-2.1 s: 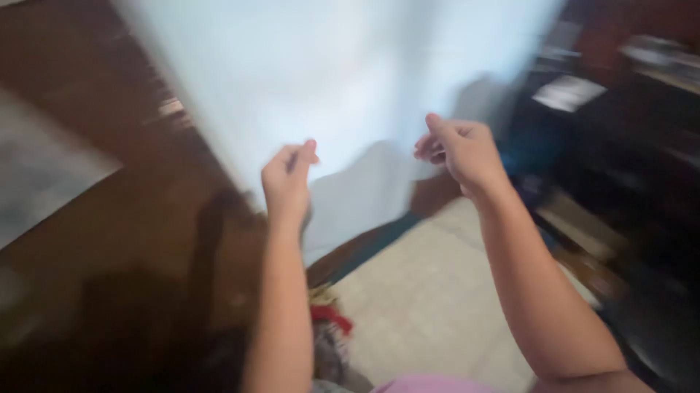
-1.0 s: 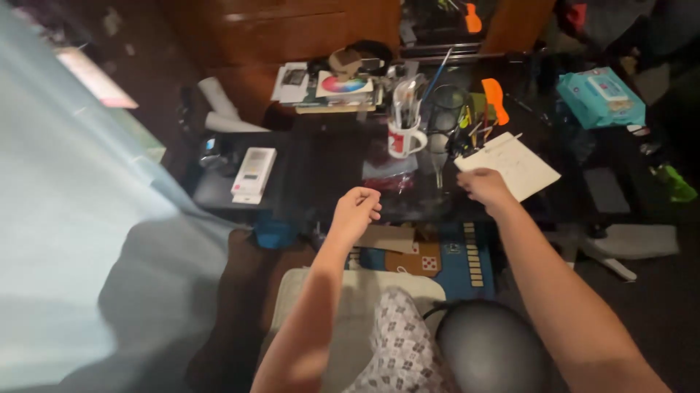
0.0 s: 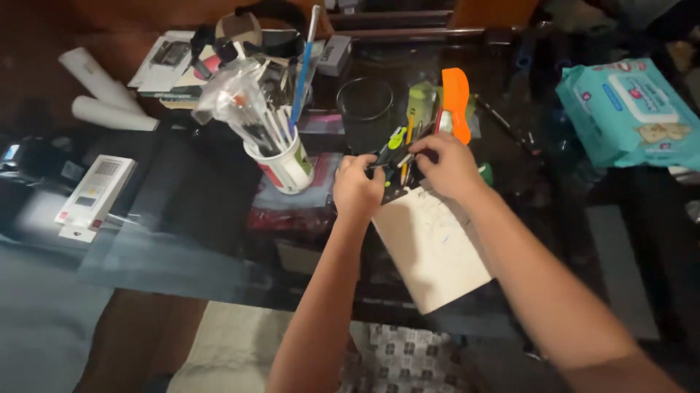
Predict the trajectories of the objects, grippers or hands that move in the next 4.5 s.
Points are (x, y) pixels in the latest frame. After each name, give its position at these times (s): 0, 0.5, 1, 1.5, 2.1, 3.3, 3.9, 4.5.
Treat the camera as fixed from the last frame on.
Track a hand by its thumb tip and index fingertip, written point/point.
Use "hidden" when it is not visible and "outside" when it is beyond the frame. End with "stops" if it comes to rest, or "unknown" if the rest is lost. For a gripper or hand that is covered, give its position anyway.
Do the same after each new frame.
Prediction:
black pen with gray cap: hidden hidden hidden (442, 149) (421, 137) (379, 70) (348, 102) (348, 102)
black pen with blue end: hidden (392, 152) (395, 159) (393, 146) (467, 126) hidden (406, 103) (376, 107)
left hand: (379, 168)/(372, 159) (392, 165)/(376, 163) (385, 170)/(386, 167) (389, 146)/(401, 141) (399, 162)/(408, 149) (352, 122)/(359, 114) (368, 123)/(379, 117) (360, 137)/(358, 113)
right hand: (419, 160)/(415, 152) (420, 175)/(409, 154) (431, 154)/(433, 141) (469, 120)/(466, 126) (451, 130)/(460, 117) (383, 87)/(388, 94) (425, 82)/(415, 82) (396, 96)/(408, 88)

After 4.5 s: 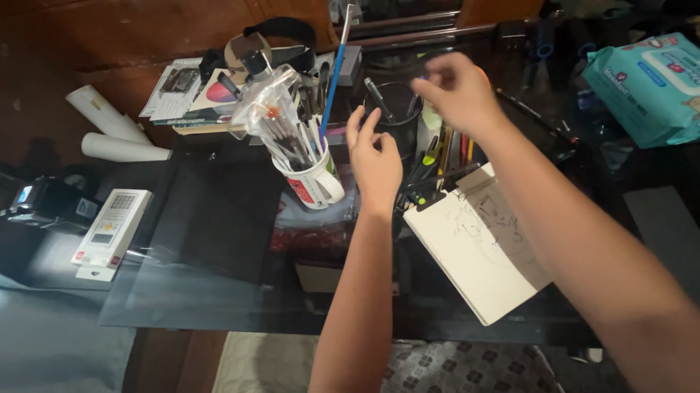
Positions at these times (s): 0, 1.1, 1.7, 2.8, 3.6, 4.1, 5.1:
dark pen with silver cap: hidden (457, 72) (415, 107) stops
lime green and black tool: (429, 160) (429, 160) (429, 160) (428, 79) (395, 99) stops
bunch of colored pencils: (450, 152) (450, 152) (450, 152) (450, 152) (450, 152) (437, 160) (426, 147)
left hand: (384, 135)/(379, 110) (395, 127)/(373, 108) (393, 139)/(370, 113) (386, 137)/(360, 113) (424, 174)/(411, 171) (398, 181)/(396, 170) (433, 180)/(403, 161)
right hand: (417, 87)/(429, 78) (435, 90)/(428, 77) (450, 108)/(451, 95) (418, 90)/(427, 89) (464, 129)/(484, 127) (445, 149)/(479, 148) (428, 158)/(439, 169)

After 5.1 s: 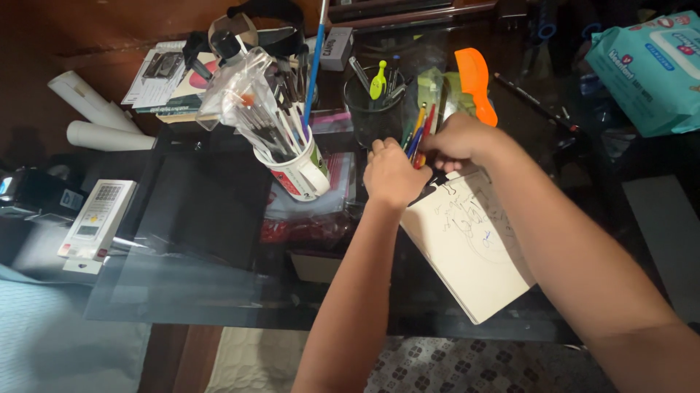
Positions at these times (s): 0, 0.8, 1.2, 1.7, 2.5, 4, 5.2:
black mesh pen holder: (374, 109) (374, 109) (374, 109) (374, 109) (374, 109) (419, 122) (424, 124)
bunch of colored pencils: (418, 135) (425, 152) (421, 149) (358, 9) (346, 71) (396, 82) (396, 82)
slim gray pen: (492, 156) (492, 156) (492, 156) (492, 156) (482, 164) (416, 104) hidden
left hand: (426, 170)/(394, 150) (412, 173)/(392, 150) (403, 167)/(396, 157) (382, 33)/(360, 18) (366, 84)/(332, 76) (432, 135)/(388, 100) (434, 137)/(394, 101)
right hand: (421, 147)/(432, 158) (457, 111)/(475, 129) (482, 95)/(492, 111) (471, 94)/(483, 105) (460, 149)/(482, 150) (480, 134)/(477, 123) (448, 70)/(453, 58)

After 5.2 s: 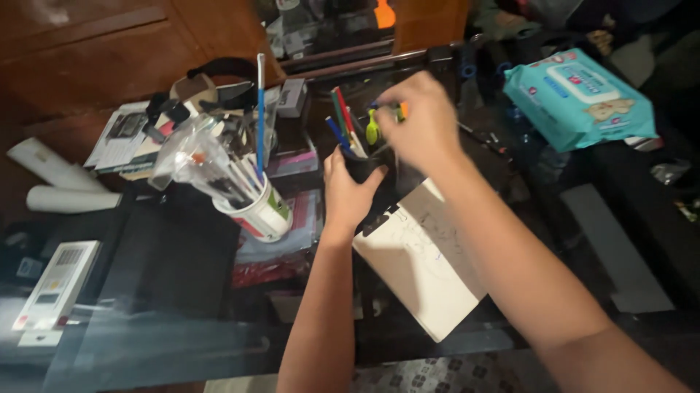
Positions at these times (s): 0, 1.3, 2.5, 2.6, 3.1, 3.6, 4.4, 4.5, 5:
black mesh pen holder: (367, 159) (371, 160) (375, 158) (376, 156) (459, 97) outside (584, 40) (582, 40) (597, 47)
teal baby wipes pack: (577, 100) (577, 100) (493, 101) (441, 101) (407, 114) stops
lime green and black tool: (372, 130) (372, 130) (372, 130) (372, 130) (435, 66) outside (579, 42) stops
bunch of colored pencils: (342, 122) (342, 122) (342, 122) (342, 122) (391, 49) outside (559, 40) (554, 39) (563, 39)
left hand: (383, 169)/(343, 140) (382, 169)/(342, 141) (394, 175)/(344, 144) (393, 175)/(347, 144) (450, 123)/(405, 79) (627, 23)/outside (537, 66)/(524, 68) (536, 69)/(523, 69) (554, 64)/(554, 51)
right hand: (382, 112)/(385, 102) (393, 113)/(392, 102) (483, 118)/(522, 61) (435, 117)/(475, 63) (464, 91)/(450, 50) (613, 7)/outside (564, 69)/(595, 43) (557, 70)/(585, 45) (592, 68)/(601, 56)

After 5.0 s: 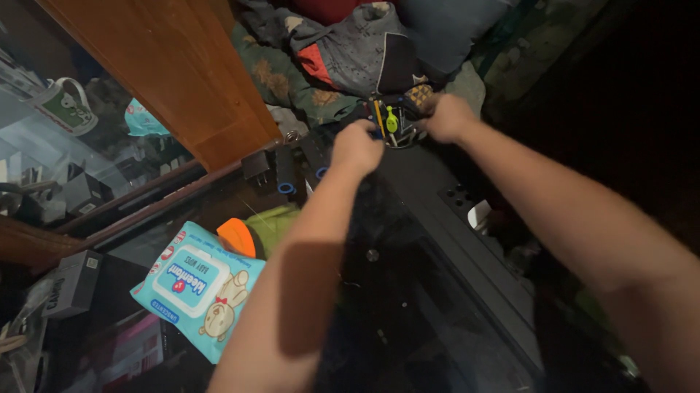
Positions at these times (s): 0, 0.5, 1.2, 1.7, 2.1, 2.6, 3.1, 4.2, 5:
small red and black bottle: (496, 225) (496, 225) (496, 225) hidden hidden hidden (482, 208) (358, 315) (347, 316)
left hand: (379, 141)/(375, 126) (405, 103)/(395, 105) (381, 101)/(375, 98) (388, 121)/(379, 117) (406, 145)/(406, 143) (429, 229)/(429, 226) (346, 327)/(360, 315) (330, 325)/(345, 319) (318, 327)/(342, 313)
right hand: (421, 126)/(426, 110) (409, 112)/(407, 108) (420, 110)/(422, 107) (481, 221)/(481, 211) (477, 235)/(474, 224) (487, 223)/(474, 206) (471, 208)/(484, 195) (401, 280)/(378, 276) (484, 212)/(492, 192)

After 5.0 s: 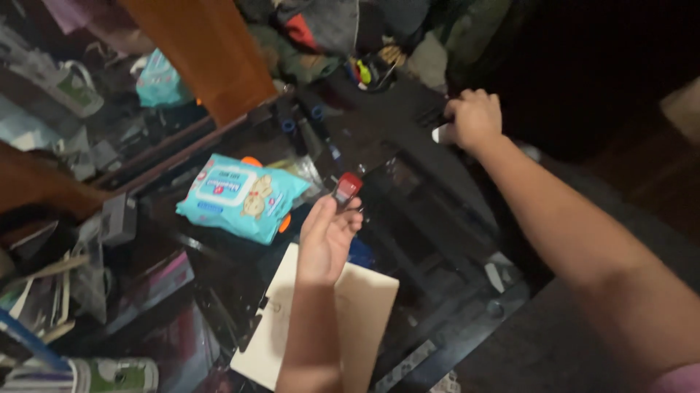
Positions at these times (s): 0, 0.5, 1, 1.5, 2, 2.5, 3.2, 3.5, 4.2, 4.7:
small red and black bottle: (346, 190) (345, 191) (345, 187) (344, 187) (333, 189) (299, 188) (373, 248) (368, 240) stops
small white paper packet: (442, 134) (442, 127) (424, 133) (384, 156) (349, 228) (349, 228) (352, 184) (353, 189) (353, 194) (350, 195)
left hand: (326, 201)/(342, 194) (326, 202)/(340, 195) (325, 199)/(340, 193) (325, 197)/(340, 191) (313, 202)/(330, 193) (286, 200)/(300, 186) (370, 236)/(370, 234) (364, 230)/(355, 211) (347, 207)/(345, 207) (342, 207)/(343, 207)
right hand: (445, 135)/(449, 118) (423, 130)/(452, 129) (425, 109)/(422, 118) (394, 150)/(389, 147) (353, 182)/(353, 168) (352, 192)/(344, 185) (369, 183)/(365, 183) (371, 189)/(361, 190) (368, 199)/(366, 202) (371, 198)/(369, 202)

